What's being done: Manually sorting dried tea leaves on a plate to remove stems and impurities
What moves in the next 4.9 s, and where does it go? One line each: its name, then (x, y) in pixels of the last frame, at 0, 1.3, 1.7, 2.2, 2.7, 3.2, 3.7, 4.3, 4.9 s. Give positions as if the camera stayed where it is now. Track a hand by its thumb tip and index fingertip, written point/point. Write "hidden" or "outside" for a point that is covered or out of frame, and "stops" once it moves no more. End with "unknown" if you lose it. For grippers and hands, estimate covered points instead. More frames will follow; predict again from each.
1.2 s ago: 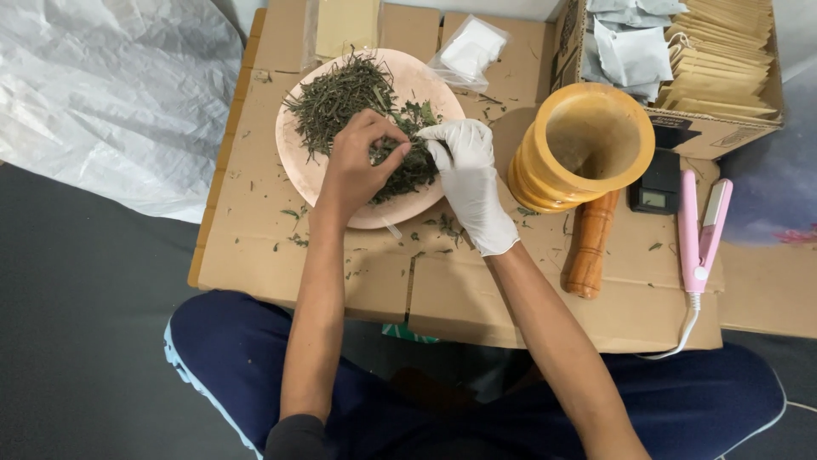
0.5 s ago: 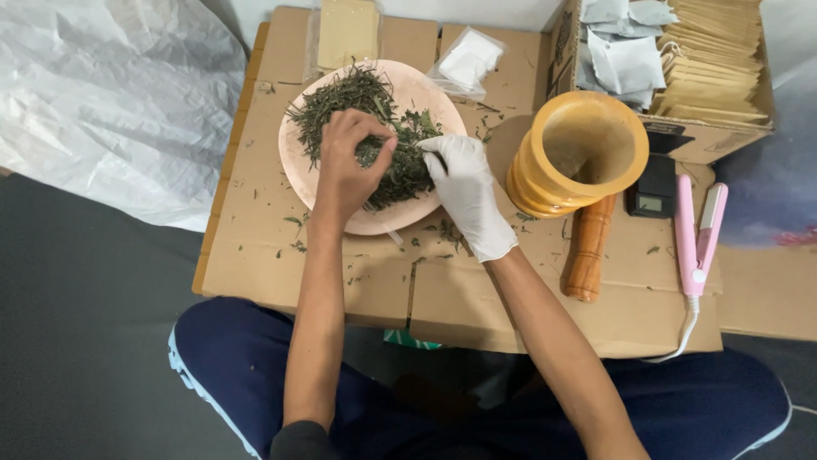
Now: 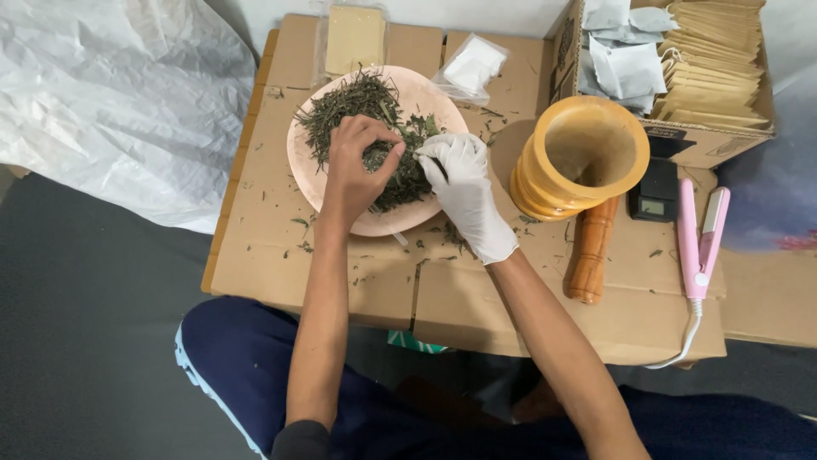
thin dried tea stem: (411, 148) (413, 144) (416, 142) (325, 113) (328, 118) hidden hidden hidden hidden
thin dried tea stem: hidden hidden hidden hidden (408, 160) (413, 146) (415, 149) (414, 151) (402, 139)
left hand: (400, 141)/(400, 145) (413, 145)/(412, 151) (413, 146)/(412, 139) (325, 112)/(327, 112) (325, 117)/(322, 119) (412, 149)/(409, 145) (412, 152)/(412, 155) (414, 152)/(412, 153) (399, 141)/(400, 140)
right hand: (420, 158)/(420, 154) (421, 158)/(421, 143) (428, 149)/(423, 142) (428, 164)/(408, 140) (420, 171)/(412, 159) (426, 155)/(420, 153) (427, 154)/(421, 146) (420, 155)/(417, 150) (430, 152)/(422, 140)

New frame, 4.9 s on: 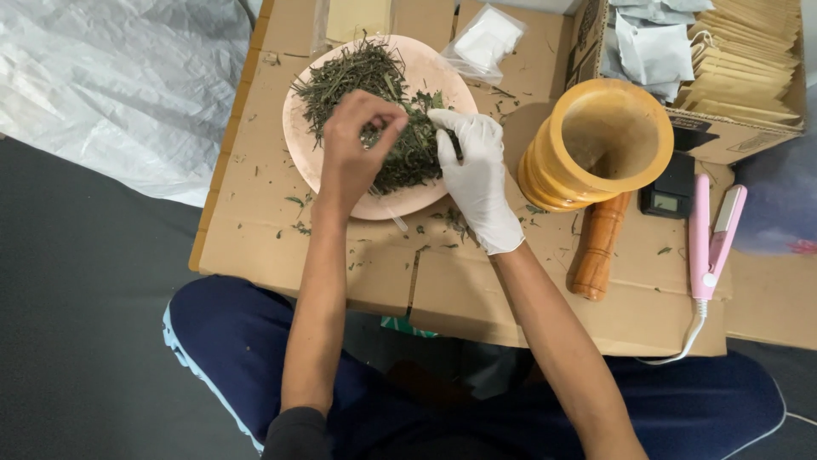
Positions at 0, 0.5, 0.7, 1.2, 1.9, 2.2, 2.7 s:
thin dried tea stem: (407, 116) (320, 89) (325, 85) hidden hidden hidden hidden
thin dried tea stem: hidden hidden hidden (426, 113) (408, 110) (342, 84) (317, 85)
left hand: (404, 118)/(405, 117) (320, 93)/(316, 93) (325, 91)/(319, 88) (414, 116)/(420, 105) (405, 109)/(406, 107) (345, 87)/(337, 84) (315, 81)/(311, 92)
right hand: (436, 132)/(428, 119) (420, 155)/(426, 144) (427, 143)/(428, 140) (442, 124)/(437, 112) (431, 138)/(437, 100) (432, 137)/(432, 104) (432, 135)/(421, 121)

